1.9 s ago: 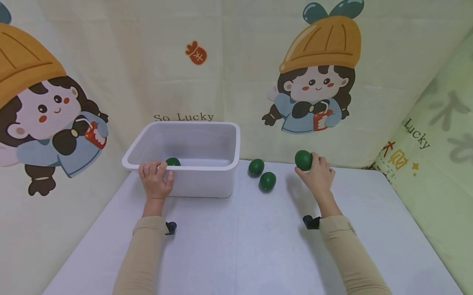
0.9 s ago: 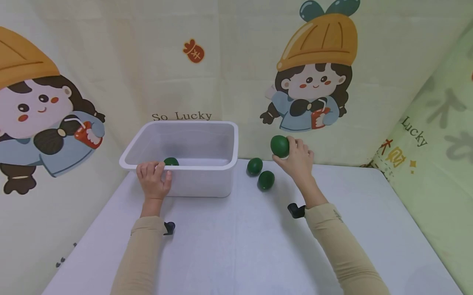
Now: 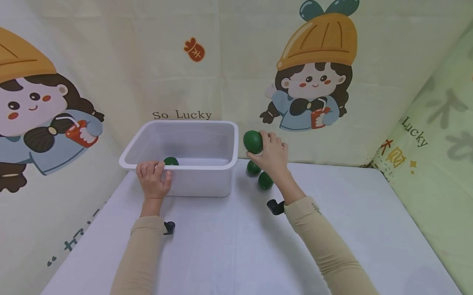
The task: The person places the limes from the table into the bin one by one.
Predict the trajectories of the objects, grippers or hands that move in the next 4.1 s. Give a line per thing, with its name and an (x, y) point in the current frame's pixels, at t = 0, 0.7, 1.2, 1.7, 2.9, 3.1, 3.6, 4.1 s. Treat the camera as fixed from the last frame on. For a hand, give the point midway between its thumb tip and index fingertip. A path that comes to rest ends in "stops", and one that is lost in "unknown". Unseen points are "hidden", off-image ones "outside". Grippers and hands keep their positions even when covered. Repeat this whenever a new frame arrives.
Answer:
green lime: (253, 142) (236, 145) (230, 144) (223, 143) (185, 157) stops
right hand: (254, 142) (236, 145) (229, 145) (223, 145) (218, 147) (220, 147) (231, 144) (243, 147)

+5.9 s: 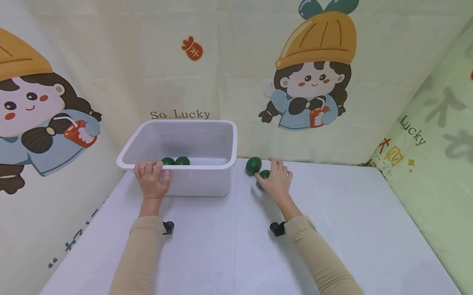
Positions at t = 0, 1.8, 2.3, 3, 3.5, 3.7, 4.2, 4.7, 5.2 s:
green lime: (264, 178) (264, 177) (264, 176) (264, 176) (264, 174) (264, 172) (267, 170) (268, 166) (266, 162)
right hand: (264, 167) (266, 179) (266, 180) (266, 180) (266, 177) (266, 176) (268, 172) (268, 168) (266, 164)

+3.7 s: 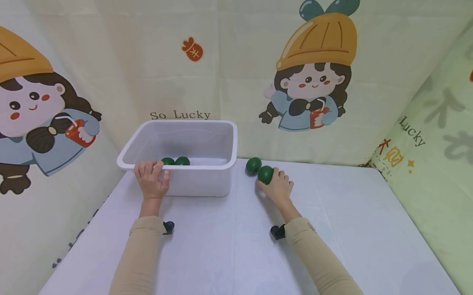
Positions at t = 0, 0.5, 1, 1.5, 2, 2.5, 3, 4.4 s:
green lime: (265, 175) (267, 171) (268, 167) (266, 163) (264, 159) (260, 153) (251, 147) (233, 145)
right hand: (267, 177) (268, 173) (268, 169) (266, 165) (264, 161) (260, 154) (252, 148) (233, 146)

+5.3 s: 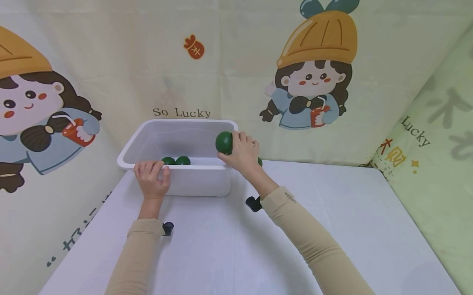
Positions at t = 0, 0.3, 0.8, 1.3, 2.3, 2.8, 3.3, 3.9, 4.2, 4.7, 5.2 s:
green lime: (225, 143) (223, 145) (219, 161) stops
green lime: (259, 162) (259, 162) (259, 162) (259, 162) (259, 162) (259, 162) (259, 162) (259, 162) (244, 154) stops
right hand: (225, 144) (223, 145) (222, 145) (225, 142) (247, 136) (249, 142) (249, 148) (251, 155) (253, 159) (253, 163) (254, 166)

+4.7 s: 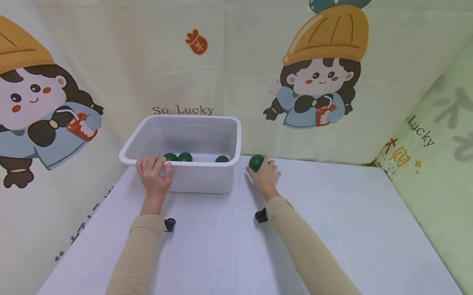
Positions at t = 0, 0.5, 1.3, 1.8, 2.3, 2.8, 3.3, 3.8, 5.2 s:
green lime: (256, 162) (256, 160) (256, 163) (256, 162) (255, 162) (255, 164) (256, 165) (257, 163) (258, 145)
right hand: (257, 162) (258, 166) (257, 165) (257, 164) (257, 164) (257, 164) (257, 166) (259, 164) (259, 146)

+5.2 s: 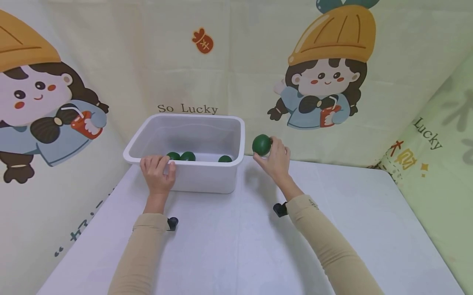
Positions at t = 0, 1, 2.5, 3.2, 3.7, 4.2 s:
green lime: (262, 145) (254, 131) (231, 135) hidden hidden hidden
right hand: (262, 146) (255, 131) (231, 136) (232, 136) (233, 137) (243, 136)

